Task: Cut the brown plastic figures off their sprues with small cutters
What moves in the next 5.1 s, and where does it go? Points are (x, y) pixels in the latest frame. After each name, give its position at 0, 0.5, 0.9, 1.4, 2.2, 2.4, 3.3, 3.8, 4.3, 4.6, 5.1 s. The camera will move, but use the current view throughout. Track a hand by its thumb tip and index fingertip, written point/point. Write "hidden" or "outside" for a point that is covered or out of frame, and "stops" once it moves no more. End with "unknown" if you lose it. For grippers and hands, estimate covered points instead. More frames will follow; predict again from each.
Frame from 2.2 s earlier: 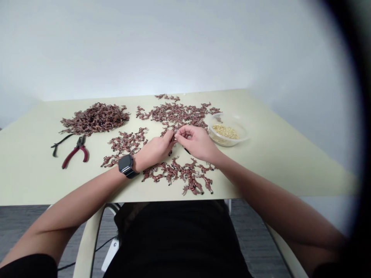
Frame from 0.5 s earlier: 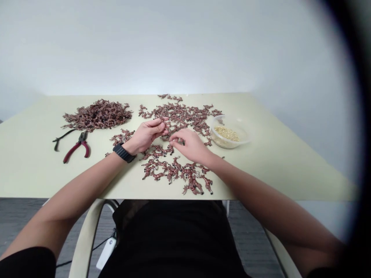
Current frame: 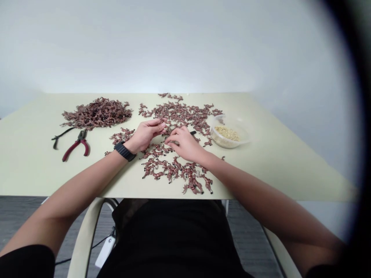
small brown plastic figure: (164, 126) (164, 124) (164, 124) (166, 126) (166, 126) (168, 126) (173, 129) (172, 129) (174, 130) stops
left hand: (167, 126)/(166, 124) (166, 126)/(165, 123) (167, 126)/(166, 124) (168, 127)/(166, 125) (169, 127)/(166, 126) (170, 127)/(168, 126) (177, 131)/(177, 134) (176, 130)/(174, 134) (177, 131)/(177, 135) (178, 131)/(179, 136) (177, 135)/(176, 142)
right hand: (170, 142)/(166, 145) (175, 141)/(171, 145) (174, 143)/(172, 147) (179, 145)/(175, 147) (179, 144)/(175, 147) (179, 146)/(175, 147) (183, 129)/(179, 130) (177, 129)/(177, 135) (177, 130)/(176, 133) stops

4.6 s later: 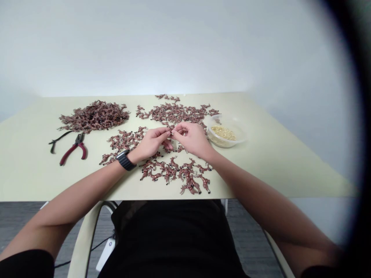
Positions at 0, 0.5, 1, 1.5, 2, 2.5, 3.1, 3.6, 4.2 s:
left hand: (174, 132)/(176, 137) (174, 136)/(173, 143) (176, 137)/(171, 146) (174, 136)/(174, 144) (174, 139)/(176, 144) stops

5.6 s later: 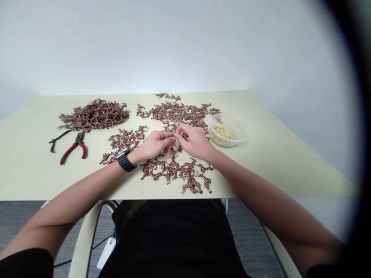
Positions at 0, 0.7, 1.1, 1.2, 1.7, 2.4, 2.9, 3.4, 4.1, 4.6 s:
black-handled small pliers: hidden hidden hidden hidden hidden (187, 137) (187, 126) (180, 131) stops
small brown plastic figure: (174, 136) (173, 136) (173, 136) (173, 135) (173, 137) (168, 131) (169, 130) (173, 133) (172, 133) (168, 129)
left hand: (178, 139)/(178, 146) (177, 140)/(177, 147) (176, 139)/(176, 145) (177, 138)/(177, 144) (177, 141)/(180, 147) (172, 131)/(164, 138) (171, 127)/(164, 139) (178, 134)/(165, 146) (176, 133)/(168, 145) (173, 129)/(167, 137)
right hand: (177, 135)/(178, 138) (177, 137)/(177, 139) (173, 135)/(175, 139) (175, 136)/(176, 137) (183, 138)/(173, 140) (187, 142)/(195, 144) (191, 128)/(189, 130) (189, 120)/(191, 131) (175, 136)/(177, 136) (178, 135)/(181, 133)

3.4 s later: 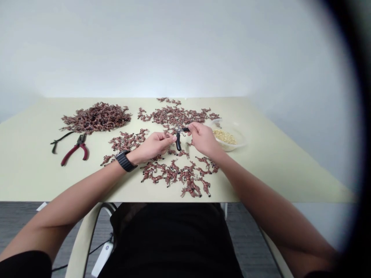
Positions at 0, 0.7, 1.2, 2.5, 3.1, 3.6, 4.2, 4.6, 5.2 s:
small brown plastic figure: (173, 137) (172, 137) (169, 133) (169, 134) (166, 134) (166, 135) (167, 135) (170, 133) (168, 127)
left hand: (178, 138)/(165, 149) (177, 137)/(168, 148) (173, 133)/(167, 141) (170, 135)/(172, 129) (166, 133)/(171, 138) (166, 134)/(165, 141) (166, 132)/(156, 142) (172, 134)/(173, 121) (168, 130)/(174, 128)
right hand: (189, 124)/(191, 135) (176, 140)/(177, 140) (178, 139)/(181, 136) (179, 136)/(183, 145) (181, 140)/(184, 139) (181, 141)/(185, 141) (180, 141)/(184, 142) (175, 137)/(181, 145) (180, 134)/(185, 138)

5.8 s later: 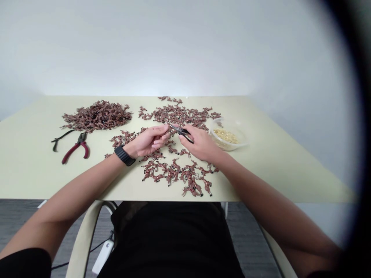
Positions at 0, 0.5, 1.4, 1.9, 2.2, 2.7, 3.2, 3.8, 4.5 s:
right hand: (181, 136)/(181, 135) (178, 133)/(181, 144) (182, 136)/(184, 137) (180, 132)/(183, 145) (182, 134)/(186, 137) (181, 137)/(185, 138) (181, 131)/(184, 144) (180, 136)/(182, 137) (180, 131)/(182, 143)

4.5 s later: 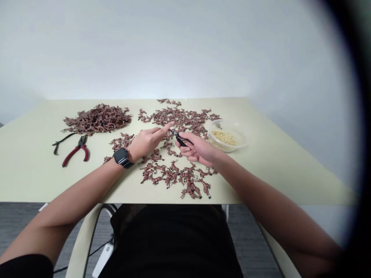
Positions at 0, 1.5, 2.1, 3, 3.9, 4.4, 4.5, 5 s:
black-handled small pliers: (180, 139) (184, 132) (183, 133) (186, 131) (184, 135) (182, 138) (182, 137) (182, 134)
left hand: (166, 136)/(172, 125) (171, 132)/(174, 121) (167, 131)/(175, 127) (170, 133)/(175, 125) (169, 131)/(177, 128) (171, 136)/(173, 133) (171, 134)/(173, 128) (170, 131)/(176, 129)
right hand: (178, 133)/(180, 145) (181, 136)/(185, 139) (181, 139)/(184, 139) (182, 134)/(186, 139) (182, 140)/(185, 140) (179, 133)/(183, 145) (180, 133)/(183, 144) (180, 139)/(185, 141)

